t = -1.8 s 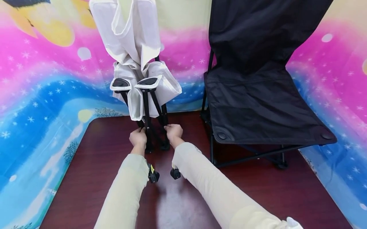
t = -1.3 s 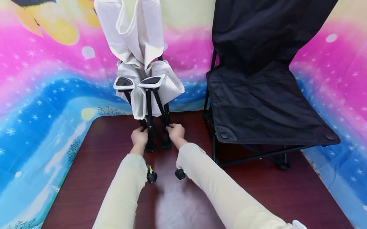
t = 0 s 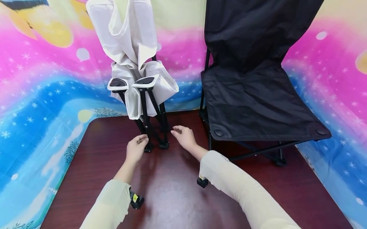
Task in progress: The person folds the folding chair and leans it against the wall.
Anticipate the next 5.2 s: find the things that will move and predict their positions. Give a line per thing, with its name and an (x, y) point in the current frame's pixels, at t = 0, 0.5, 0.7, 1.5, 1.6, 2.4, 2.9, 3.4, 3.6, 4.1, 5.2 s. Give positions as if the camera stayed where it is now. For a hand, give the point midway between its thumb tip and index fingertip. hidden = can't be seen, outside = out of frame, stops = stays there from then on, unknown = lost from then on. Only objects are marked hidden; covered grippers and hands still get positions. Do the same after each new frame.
left hand: (149, 137) (155, 136) (156, 135) (163, 130) (165, 130) (179, 129) (190, 131) (197, 131) (199, 132) (211, 133) (225, 139)
right hand: (173, 129) (175, 130) (176, 129) (182, 124) (184, 123) (207, 117) (221, 120) (236, 122) (244, 122) (258, 125) (288, 131)

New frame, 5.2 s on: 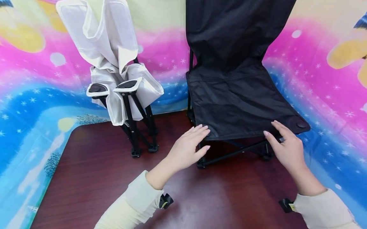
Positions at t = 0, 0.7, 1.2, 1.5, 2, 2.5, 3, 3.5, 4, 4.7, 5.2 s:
left hand: (212, 139) (215, 140) (214, 139) (212, 139) (211, 137) (211, 137) (211, 136) (212, 135) (212, 133) (214, 129) (214, 127)
right hand: (271, 127) (291, 128) (298, 128) (298, 129) (301, 125) (302, 124) (302, 125) (302, 122) (301, 119) (300, 115) (298, 113)

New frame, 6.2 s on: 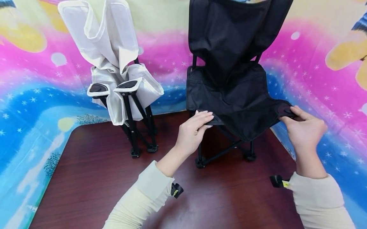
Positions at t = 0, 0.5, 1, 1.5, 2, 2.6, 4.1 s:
left hand: (214, 120) (216, 117) (216, 114) (218, 110) (219, 107) unknown
right hand: (290, 107) (285, 105) (281, 103) (278, 99) (272, 97) (269, 94) (255, 93)

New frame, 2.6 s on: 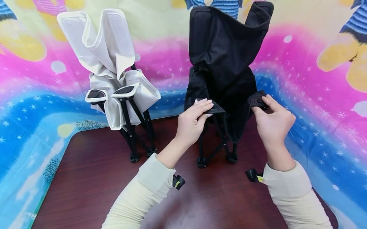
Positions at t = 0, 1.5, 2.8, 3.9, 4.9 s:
right hand: (261, 96) (248, 95) (240, 95) (240, 97) (256, 109)

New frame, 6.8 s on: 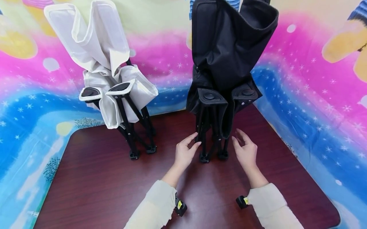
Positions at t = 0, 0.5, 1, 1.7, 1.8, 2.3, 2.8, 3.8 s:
black folding chair: (225, 76) (225, 76) (225, 76) (222, 74) (221, 73) (216, 69) (211, 65) (207, 59)
left hand: (201, 137) (204, 139) (206, 139) (206, 136) (205, 135) (201, 130) (198, 124) (198, 119)
right hand: (237, 133) (232, 135) (230, 136) (228, 134) (227, 133) (224, 128) (219, 124) (216, 115)

